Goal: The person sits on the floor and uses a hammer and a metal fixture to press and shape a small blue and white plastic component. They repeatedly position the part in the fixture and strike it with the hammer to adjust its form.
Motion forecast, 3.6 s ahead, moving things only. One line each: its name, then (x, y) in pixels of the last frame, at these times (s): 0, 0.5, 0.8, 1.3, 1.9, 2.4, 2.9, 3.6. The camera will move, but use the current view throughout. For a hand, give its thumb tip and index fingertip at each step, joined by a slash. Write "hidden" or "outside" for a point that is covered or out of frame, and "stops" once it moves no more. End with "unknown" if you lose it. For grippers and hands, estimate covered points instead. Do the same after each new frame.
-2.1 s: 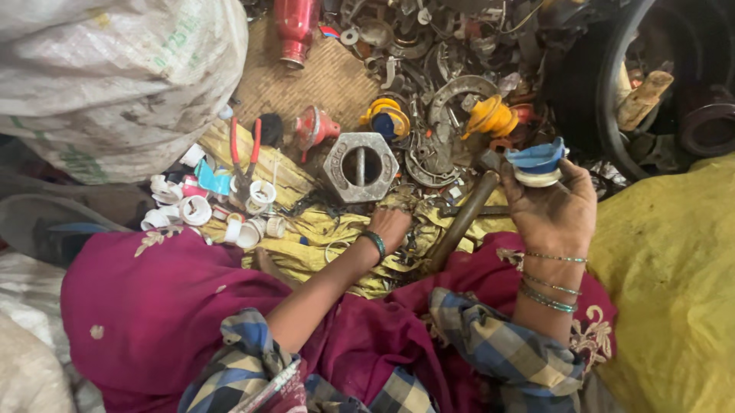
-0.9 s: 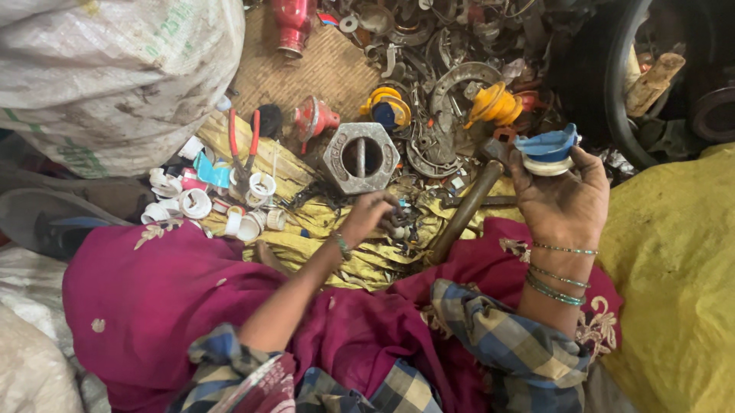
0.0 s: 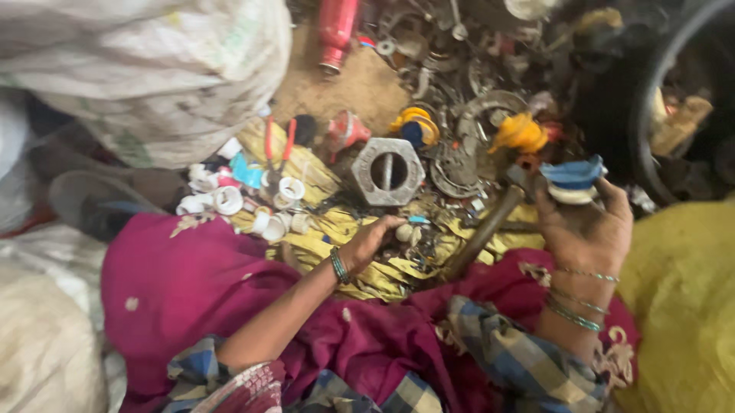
blue and white plastic component: (572, 180) (582, 179) (582, 183) (578, 192) (563, 192) stops
left hand: (396, 219)/(410, 235) (149, 220)/(145, 206) outside (408, 258)/(408, 250) (408, 237)/(414, 226) (421, 248)/(421, 243) (415, 276)/(422, 263) (417, 262)/(417, 256)
right hand: (605, 180)/(585, 166) (614, 176)/(588, 159) (615, 179)/(588, 164) (615, 191)/(592, 177) (597, 193)/(572, 181) (601, 190)/(577, 177) stops

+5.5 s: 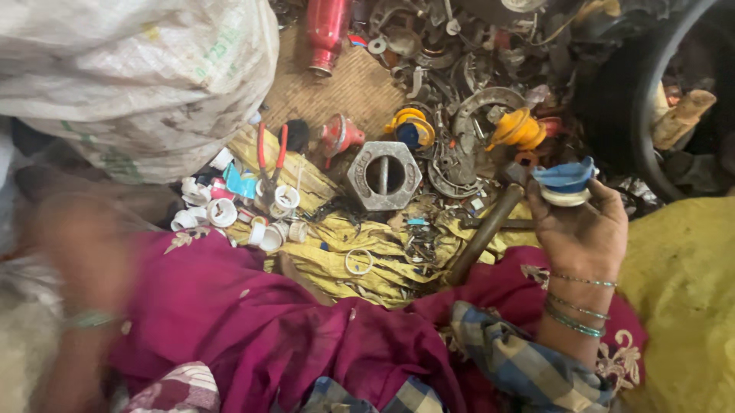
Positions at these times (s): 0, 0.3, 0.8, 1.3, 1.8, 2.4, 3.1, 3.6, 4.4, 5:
blue and white plastic component: (565, 182) (564, 183) (561, 185) (561, 187) (557, 187) (556, 185) (555, 186) (553, 190) (543, 189) (541, 187)
curved grey metal plate: (451, 176) (451, 176) (451, 176) (451, 176) (451, 176) (451, 176) (451, 176) (444, 179) (457, 142) hidden
right hand: (599, 181)/(576, 168) (597, 181)/(575, 170) (594, 183)/(571, 172) (597, 187)/(577, 174) (592, 188)/(571, 176) (590, 185)/(565, 174) (589, 186)/(566, 175) (586, 190)/(566, 177) (575, 190)/(556, 179) (573, 187)/(552, 176)

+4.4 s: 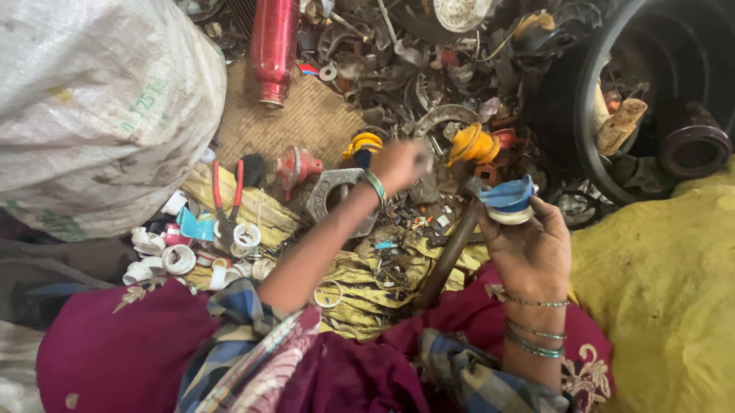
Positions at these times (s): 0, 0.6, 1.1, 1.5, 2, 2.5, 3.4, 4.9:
left hand: (423, 158)/(420, 154) (406, 208)/(403, 210) (410, 193)/(407, 205) (413, 205)/(410, 210) (410, 209)/(408, 212) (414, 211)/(409, 209) (401, 212)/(398, 214) (56, 296)/(40, 285)

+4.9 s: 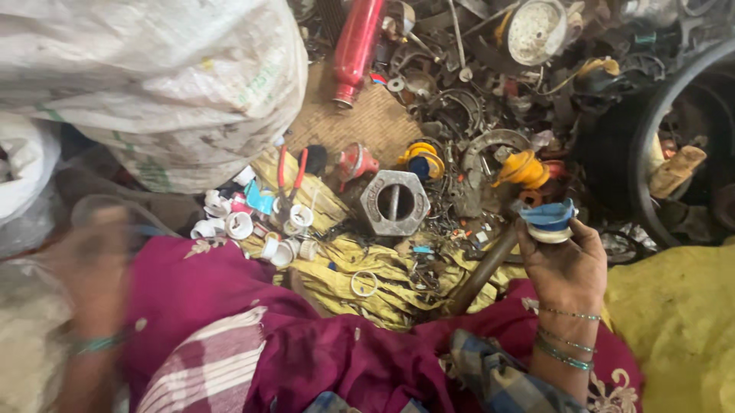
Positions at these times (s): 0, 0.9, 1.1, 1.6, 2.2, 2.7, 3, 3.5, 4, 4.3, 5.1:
blue and white plastic component: (548, 221) (517, 219) (492, 218) (488, 217) (471, 208) (416, 233) (409, 229) (405, 221) (403, 224) (405, 227) (405, 216)
yellow and blue plastic component: (421, 161) (421, 161) (421, 161) (444, 135) (462, 115) stops
left hand: (134, 238)/(122, 227) (356, 199)/(354, 163) (411, 167)/(428, 143) (437, 124)/(443, 114) (422, 249)/(428, 207) (404, 264)/(410, 203) (404, 252)/(404, 198) (392, 229)/(398, 195) (382, 215)/(402, 201) (385, 220)/(405, 201) (399, 230)/(390, 206)
right hand: (577, 220)/(557, 210) (539, 217)/(523, 208) (511, 213)/(499, 207) (509, 214)/(494, 208) (493, 209)/(463, 204) (436, 224)/(420, 229) (445, 220)/(416, 227) (400, 241)/(423, 219) (414, 229)/(419, 218) (418, 231)/(421, 225) (413, 236)/(426, 218)

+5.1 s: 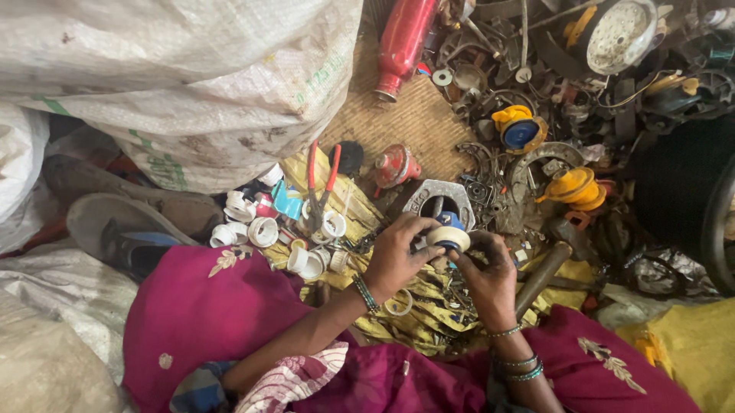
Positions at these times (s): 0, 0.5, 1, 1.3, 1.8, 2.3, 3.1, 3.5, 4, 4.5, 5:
blue and white plastic component: (448, 234) (452, 235) (457, 240) (463, 248) (460, 248) (458, 246) (455, 251) (463, 248) stops
left hand: (444, 251)/(436, 225) (439, 253)/(437, 232) (435, 252)/(444, 226) (439, 260)/(457, 233) (449, 260)/(454, 235) (450, 254)/(447, 236) (450, 263)/(441, 248) (450, 259)/(453, 244) (449, 256)/(450, 237) (438, 247)/(436, 238) (448, 258)/(448, 218)
right hand: (452, 255)/(468, 237) (454, 259)/(475, 253) (492, 246)/(481, 220) (478, 258)/(468, 231) (453, 269)/(471, 231) (449, 270)/(469, 229) (447, 277)/(466, 230) (453, 272)/(476, 229) (450, 268)/(482, 228) (445, 260)/(484, 221) (448, 268)/(475, 224)

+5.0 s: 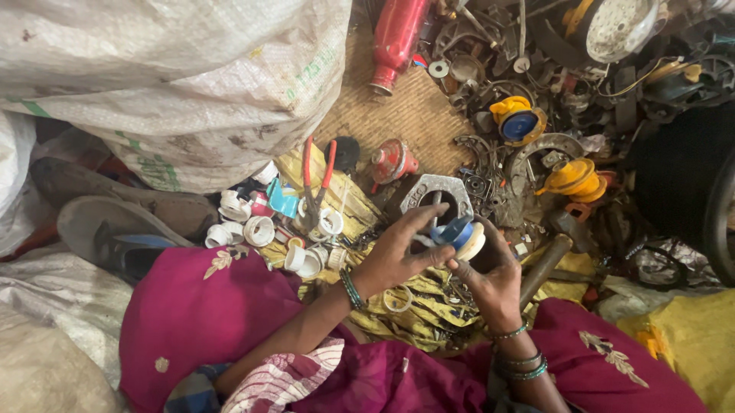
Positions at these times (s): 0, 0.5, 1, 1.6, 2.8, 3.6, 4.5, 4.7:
blue and white plastic component: (461, 237) (444, 248) (436, 264) (437, 261) (447, 274) (436, 267) stops
left hand: (447, 253)/(447, 213) (451, 264)/(439, 222) (441, 259)/(434, 235) (437, 243)/(433, 239) (439, 254)/(439, 257) (428, 239)/(448, 246) (429, 259)/(441, 243) (432, 265)/(437, 242)
right hand: (447, 263)/(474, 218) (428, 282)/(453, 224) (425, 298)/(443, 241) (422, 287)/(447, 240) (425, 281)/(454, 244) (416, 288)/(454, 237) stops

